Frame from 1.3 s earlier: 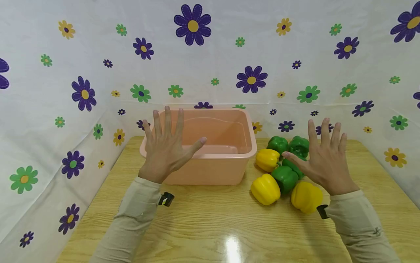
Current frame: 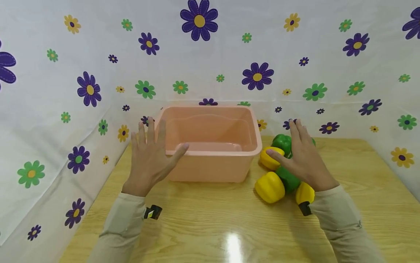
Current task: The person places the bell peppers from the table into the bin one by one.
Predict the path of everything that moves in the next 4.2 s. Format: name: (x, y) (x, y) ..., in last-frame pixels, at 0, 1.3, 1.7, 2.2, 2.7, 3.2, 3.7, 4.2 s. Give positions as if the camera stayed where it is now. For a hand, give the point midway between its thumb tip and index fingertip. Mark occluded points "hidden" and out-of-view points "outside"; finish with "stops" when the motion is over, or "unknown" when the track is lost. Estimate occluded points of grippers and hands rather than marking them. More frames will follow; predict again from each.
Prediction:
left hand: (171, 132) (174, 140) (181, 141) stops
right hand: (269, 135) (237, 139) (238, 140) unknown

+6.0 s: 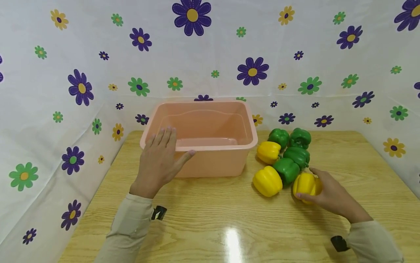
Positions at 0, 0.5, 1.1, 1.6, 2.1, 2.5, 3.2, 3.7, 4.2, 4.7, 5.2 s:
yellow bell pepper: (306, 187) (305, 187) (305, 187) (306, 188) (306, 188) (309, 186) (309, 173) (292, 157) (283, 141) (276, 132) (265, 127)
right hand: (290, 177) (289, 181) (291, 183) (290, 184) (292, 185) (297, 184) (297, 170) (285, 154) (276, 140) (270, 130) (262, 125)

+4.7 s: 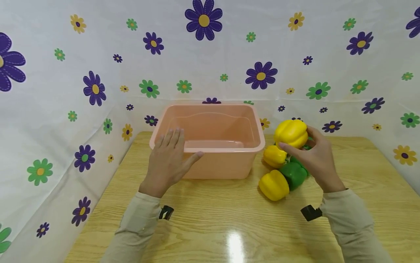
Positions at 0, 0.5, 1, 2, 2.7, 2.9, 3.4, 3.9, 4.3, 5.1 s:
yellow bell pepper: (291, 134) (282, 129) (277, 126) (268, 123) (264, 123) (262, 123) (259, 124) (258, 125) stops
right hand: (278, 133) (270, 129) (265, 125) (258, 123) (253, 123) (252, 124) (249, 125) (248, 126) stops

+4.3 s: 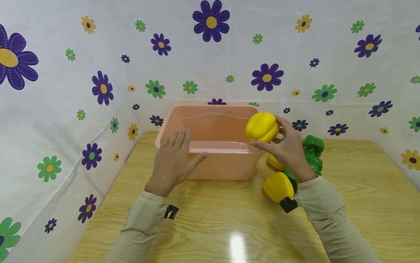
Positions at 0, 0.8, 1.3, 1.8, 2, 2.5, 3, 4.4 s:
yellow bell pepper: (262, 127) (262, 128) (228, 143) stops
right hand: (252, 128) (251, 128) (257, 123) (268, 124) (273, 128) (287, 140) (288, 148) (272, 171)

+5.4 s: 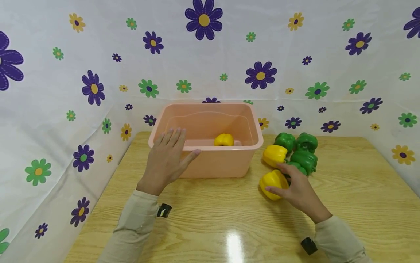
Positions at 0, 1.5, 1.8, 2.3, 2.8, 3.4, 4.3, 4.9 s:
yellow bell pepper: (274, 185) (268, 186) (267, 186) (266, 185) (267, 186) (266, 186) (265, 187) (268, 177)
right hand: (261, 172) (254, 177) (253, 177) (254, 178) (255, 179) (254, 180) (254, 181) (256, 173)

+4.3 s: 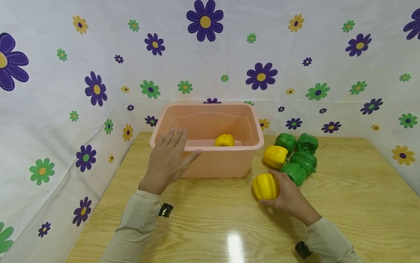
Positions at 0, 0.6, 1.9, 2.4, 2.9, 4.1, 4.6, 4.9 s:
yellow bell pepper: (266, 187) (269, 177) (282, 136) (277, 129) (273, 125) (264, 124) (260, 124) (258, 124)
right hand: (254, 181) (257, 173) (269, 133) (265, 126) (261, 122) (254, 123) (251, 123) (249, 123)

